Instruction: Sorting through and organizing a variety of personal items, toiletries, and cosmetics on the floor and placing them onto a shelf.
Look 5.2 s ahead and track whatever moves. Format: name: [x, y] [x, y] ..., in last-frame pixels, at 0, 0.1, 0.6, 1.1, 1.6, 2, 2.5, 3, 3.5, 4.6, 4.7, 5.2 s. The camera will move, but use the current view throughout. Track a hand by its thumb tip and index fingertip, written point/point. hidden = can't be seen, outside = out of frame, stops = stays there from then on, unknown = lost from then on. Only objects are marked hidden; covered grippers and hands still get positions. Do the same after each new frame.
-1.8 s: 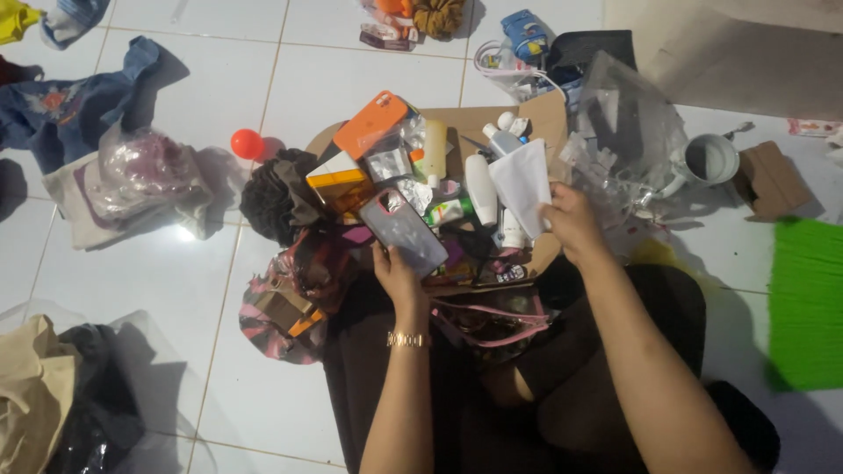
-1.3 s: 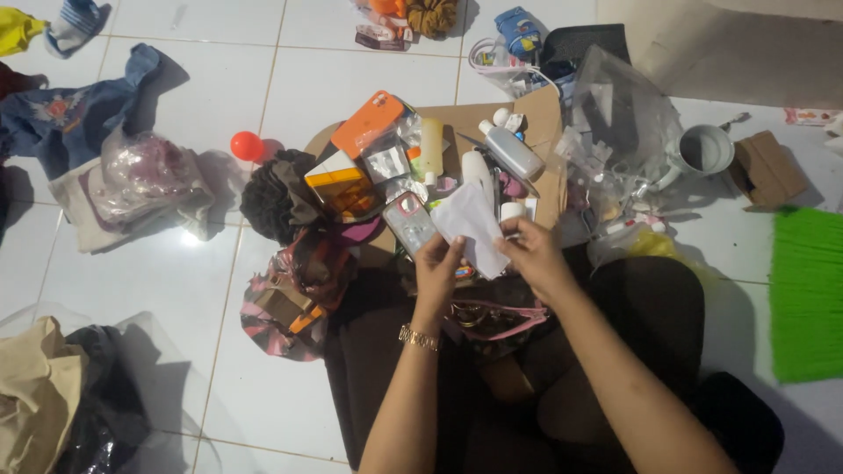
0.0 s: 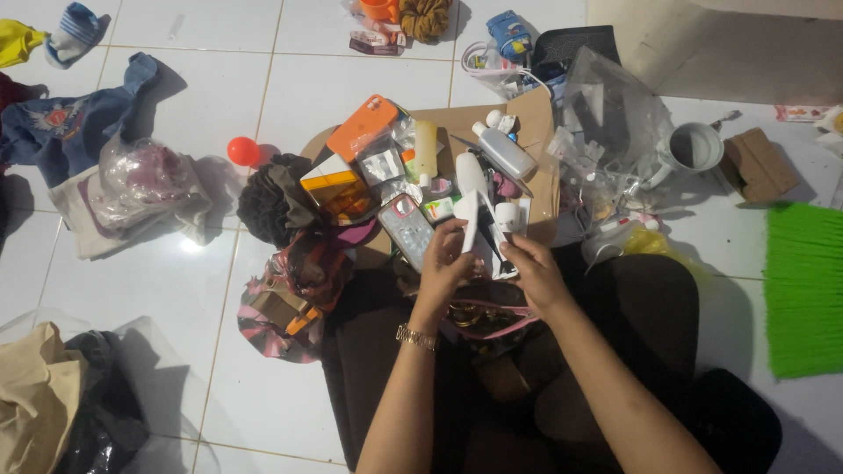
folded white paper: [470, 224] [478, 226] [486, 229] [389, 227] [382, 226] [380, 228] [507, 340] [470, 282] [497, 332] [516, 330] [518, 328] [503, 325]
clear pouch with pink zipper: [490, 320] [490, 320] [490, 320] [490, 320] [490, 320] [490, 320] [490, 320] [492, 308] [492, 310] [470, 261] [474, 270] [494, 281]
small white pill bottle: [507, 219] [507, 219] [507, 219] [507, 219] [497, 217] [498, 238] [462, 216] stops
thin metal tool: hidden hidden hidden hidden hidden [486, 216] [475, 155] stops
left hand: [471, 254]/[467, 227] [479, 254]/[474, 228] [465, 258]/[477, 236] [402, 250]/[392, 227] [399, 252]/[383, 227] [398, 251]/[381, 226] [474, 318]/[487, 314] [452, 290]/[459, 284] [466, 331]/[475, 329] [499, 338]/[495, 327] [500, 344]/[499, 331] [502, 328]/[498, 309]
right hand: [504, 247]/[494, 241] [502, 247]/[494, 243] [486, 258]/[482, 249] [510, 236]/[508, 218] [483, 228]/[495, 203] [494, 231]/[494, 220] [516, 210]/[509, 193] [513, 265]/[508, 251] [529, 328]/[519, 307] [494, 247]/[490, 245] [490, 247]/[490, 242] [476, 256]/[479, 255]

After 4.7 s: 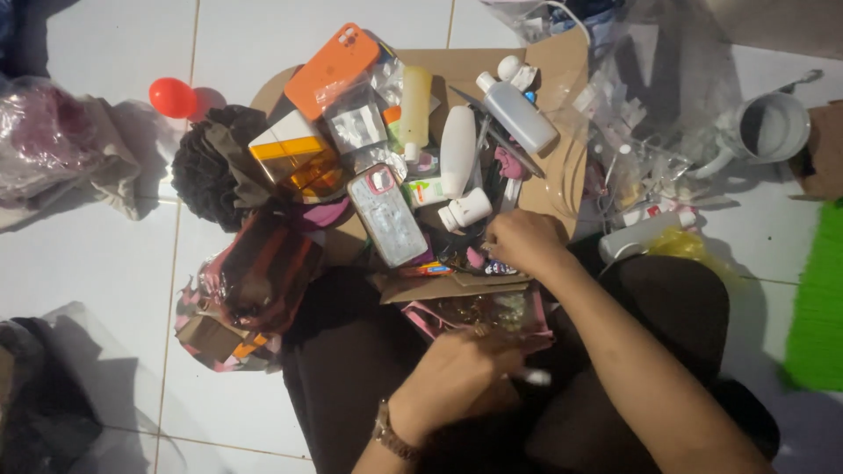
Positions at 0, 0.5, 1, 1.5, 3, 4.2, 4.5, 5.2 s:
folded white paper: [531, 377] [511, 366] [488, 327] [487, 344] hidden [492, 331] [493, 329] [479, 338]
clear pouch with pink zipper: [483, 324] [535, 334] [547, 372] [519, 412] [473, 326] [454, 320] [457, 324] [458, 407]
silver hair comb clip: hidden hidden [492, 232] [562, 261] hidden hidden hidden hidden
small metal hair clips: hidden hidden hidden hidden hidden [471, 258] [476, 248] [505, 274]
left hand: [508, 395]/[507, 379] [509, 368]/[505, 346] [454, 338]/[462, 324] [461, 338]/[471, 328] [462, 342]/[455, 335] [448, 333]/[458, 324] [459, 337]/[455, 331] [445, 325]/[453, 314]
right hand: [493, 250]/[494, 243] [476, 258]/[480, 257] [500, 229]/[506, 224] [585, 265]/[584, 257] [500, 340]/[500, 338] [484, 268]/[472, 257] [479, 240]/[474, 232] [538, 272]/[531, 255]

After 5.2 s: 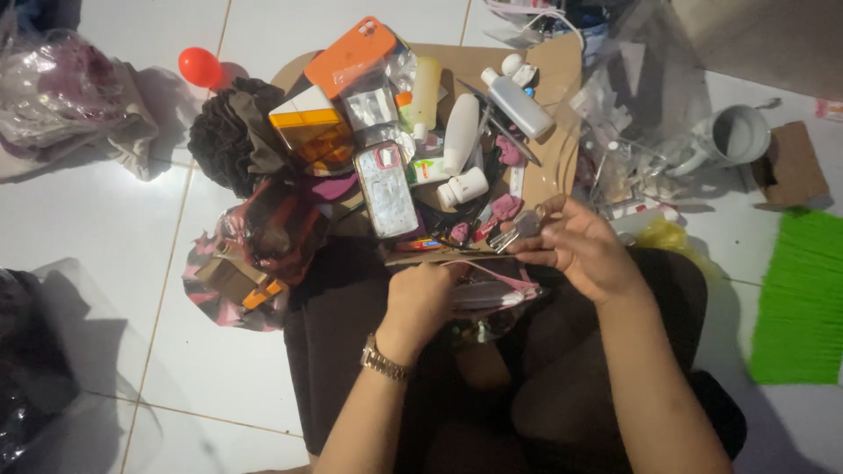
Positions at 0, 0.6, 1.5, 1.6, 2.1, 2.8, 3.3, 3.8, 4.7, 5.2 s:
folded white paper: [483, 298] [488, 302] [499, 303] [499, 299] [500, 298] [494, 295] [492, 295] [490, 295] [470, 300] [470, 300]
clear pouch with pink zipper: [485, 295] [483, 299] [487, 295] [487, 292] [487, 288] [486, 291] [480, 294] [488, 289] [468, 293] [468, 293]
white tapered lotion bottle: [460, 133] [460, 133] [460, 133] [460, 133] [460, 133] [460, 133] [460, 133] [460, 133] [460, 133] [438, 116]
left hand: [452, 283]/[460, 275] [451, 290]/[461, 282] [452, 314]/[453, 320] [454, 307]/[453, 313] [468, 306]/[462, 308] [467, 294]/[465, 273] [451, 277]/[473, 259] [465, 286]/[473, 264] [458, 149]/[470, 126] [412, 142]/[411, 115]
right hand: [547, 231]/[541, 216] [521, 266]/[517, 257] [501, 206]/[498, 207] [502, 205]/[498, 205] [479, 221]/[468, 215] [464, 235]/[468, 230] [490, 267]/[490, 262] [485, 169]/[474, 126] [489, 173]/[478, 166] [491, 227]/[478, 207]

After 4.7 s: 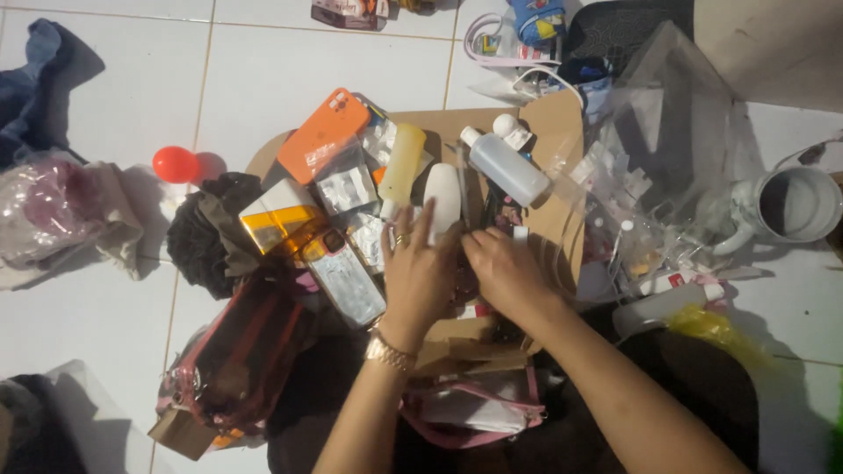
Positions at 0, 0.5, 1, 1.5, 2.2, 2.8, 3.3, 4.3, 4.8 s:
white tapered lotion bottle: [441, 196] [421, 200] [353, 222] [365, 212] [418, 204] stops
bunch of dark pencils: hidden [492, 216] [488, 230] [502, 191] [520, 251] [575, 191] [452, 226] [378, 248] [372, 249]
left hand: [445, 248]/[456, 223] [394, 235]/[390, 206] [340, 269]/[311, 229] [418, 227]/[431, 199] [420, 232]/[433, 223] [435, 225]/[432, 213] [485, 244]/[476, 224] [363, 227]/[376, 213] [369, 236]/[379, 214]
right hand: [485, 259]/[473, 251] [490, 325]/[475, 299] [502, 233]/[481, 229] [495, 248]/[481, 251] [516, 253]/[499, 257] [579, 172]/[562, 168] [483, 260]/[470, 239] [500, 227]/[470, 222] [466, 279]/[451, 246]

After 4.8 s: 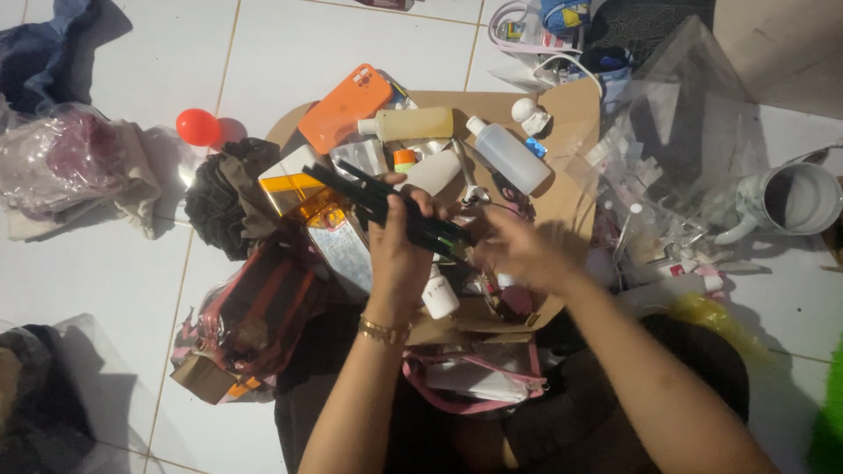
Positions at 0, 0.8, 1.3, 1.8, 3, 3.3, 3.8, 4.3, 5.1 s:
bunch of dark pencils: [391, 208] hidden hidden hidden hidden hidden hidden outside [700, 334]
pink pencil case with black lid: hidden hidden hidden hidden hidden hidden hidden outside [762, 413]
right hand: [479, 247]/[465, 217] [722, 92]/[645, 84] unknown

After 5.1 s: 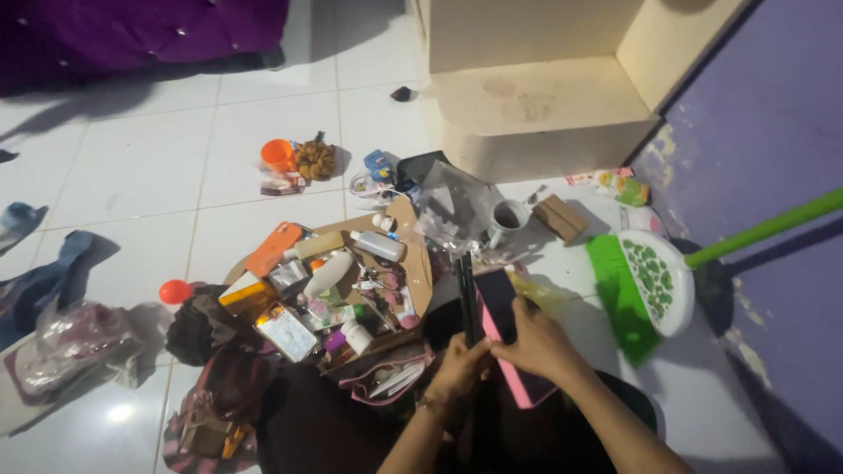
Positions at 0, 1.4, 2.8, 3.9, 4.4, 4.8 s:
bunch of dark pencils: [469, 309] [495, 347] hidden hidden hidden hidden
pink pencil case with black lid: [514, 337] [509, 343] [494, 336] outside hidden hidden
left hand: [490, 335]/[490, 347] [492, 361]/[455, 323] [464, 321]/[483, 309] [458, 81]/[504, 60] unknown
right hand: [493, 344]/[520, 294] [535, 330]/[522, 309] [494, 352]/[508, 309] outside unknown

